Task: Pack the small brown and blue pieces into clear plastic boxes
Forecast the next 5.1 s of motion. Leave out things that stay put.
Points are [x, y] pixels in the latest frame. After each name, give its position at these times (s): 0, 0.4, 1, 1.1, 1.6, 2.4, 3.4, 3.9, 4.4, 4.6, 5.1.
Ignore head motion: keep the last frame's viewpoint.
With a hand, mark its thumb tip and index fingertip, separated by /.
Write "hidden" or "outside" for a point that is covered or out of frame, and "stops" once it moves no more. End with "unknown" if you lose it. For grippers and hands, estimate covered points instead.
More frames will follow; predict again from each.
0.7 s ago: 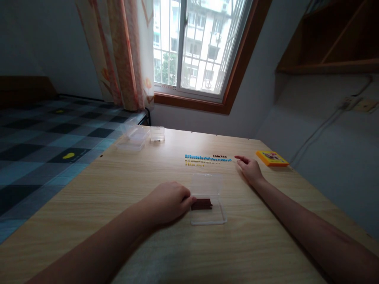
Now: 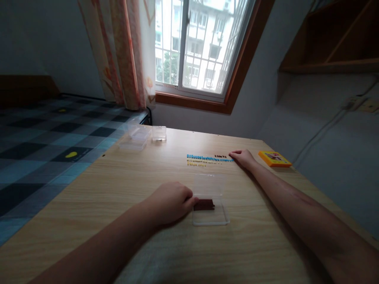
small brown piece: [229, 155] [230, 155] [224, 209] [217, 210] [218, 220] [217, 209] [217, 208] stops
right hand: [231, 151]/[232, 150] [231, 151]/[231, 150] [229, 209]/[228, 214] [222, 215]/[219, 220] [228, 215]/[218, 221] [229, 212]/[217, 216] [227, 211]/[219, 216] [227, 211]/[220, 217] [247, 170]/[240, 169] [251, 161]/[247, 158] [235, 151]/[235, 151]

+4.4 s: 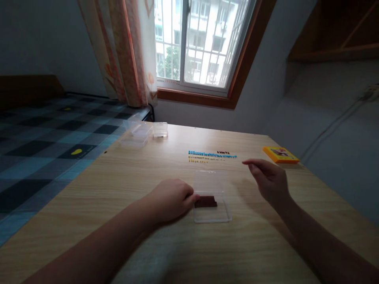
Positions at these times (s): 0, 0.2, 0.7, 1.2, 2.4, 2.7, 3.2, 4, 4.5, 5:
small brown piece: [229, 153] [229, 153] [229, 153] [228, 152] [241, 169] [219, 207] [221, 213] [219, 208] [223, 215] [221, 216]
right hand: [250, 167]/[242, 166] [255, 158]/[251, 154] [238, 147]/[237, 147] [229, 147]/[228, 146] [241, 172]/[238, 172] [224, 212]/[218, 216] [229, 213]/[224, 219] [227, 211]/[223, 218] [228, 208]/[223, 215] [229, 216]/[223, 223]

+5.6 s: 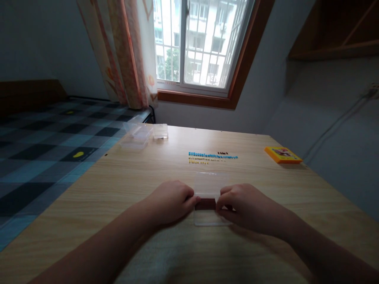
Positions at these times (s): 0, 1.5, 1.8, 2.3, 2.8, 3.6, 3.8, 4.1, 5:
small brown piece: [217, 211] [214, 217] [217, 219] [219, 202] [217, 201] stops
right hand: [225, 213]/[221, 221] [223, 215]/[217, 222] [227, 220]/[221, 229] [226, 205]/[225, 216] [224, 203]/[222, 211] [223, 204]/[223, 213] [224, 204]/[223, 213] [227, 195]/[221, 199] [235, 149]/[235, 148]

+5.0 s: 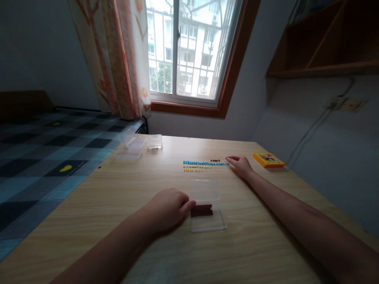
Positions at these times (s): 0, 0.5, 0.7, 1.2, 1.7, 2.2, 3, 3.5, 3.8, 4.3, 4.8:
small brown piece: [219, 161] [218, 160] [219, 160] [222, 159] [218, 211] [212, 220] [216, 214] [212, 208] stops
right hand: [227, 157]/[227, 156] [219, 157]/[220, 156] [219, 158]/[220, 157] [221, 156]/[223, 156] [225, 210]/[221, 214] [219, 221]/[216, 228] [225, 217]/[228, 226] [221, 211]/[224, 220] [221, 211]/[226, 220] [220, 209]/[218, 216] [236, 158]/[233, 158]

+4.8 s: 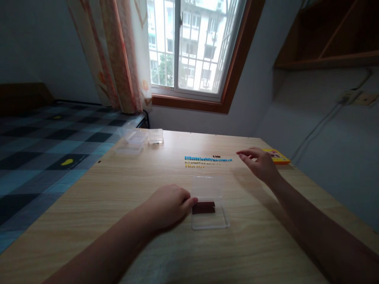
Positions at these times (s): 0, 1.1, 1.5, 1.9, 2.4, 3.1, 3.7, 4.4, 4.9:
small brown piece: [220, 157] [228, 154] [222, 219] [217, 215] [219, 218] [218, 214] [220, 216] [219, 204] [219, 204]
right hand: [240, 154]/[237, 154] [230, 156]/[230, 157] [227, 219]/[226, 227] [222, 218]/[223, 225] [224, 213]/[221, 221] [226, 215]/[222, 223] [229, 214]/[226, 224] [225, 204]/[226, 212] [224, 204]/[226, 212]

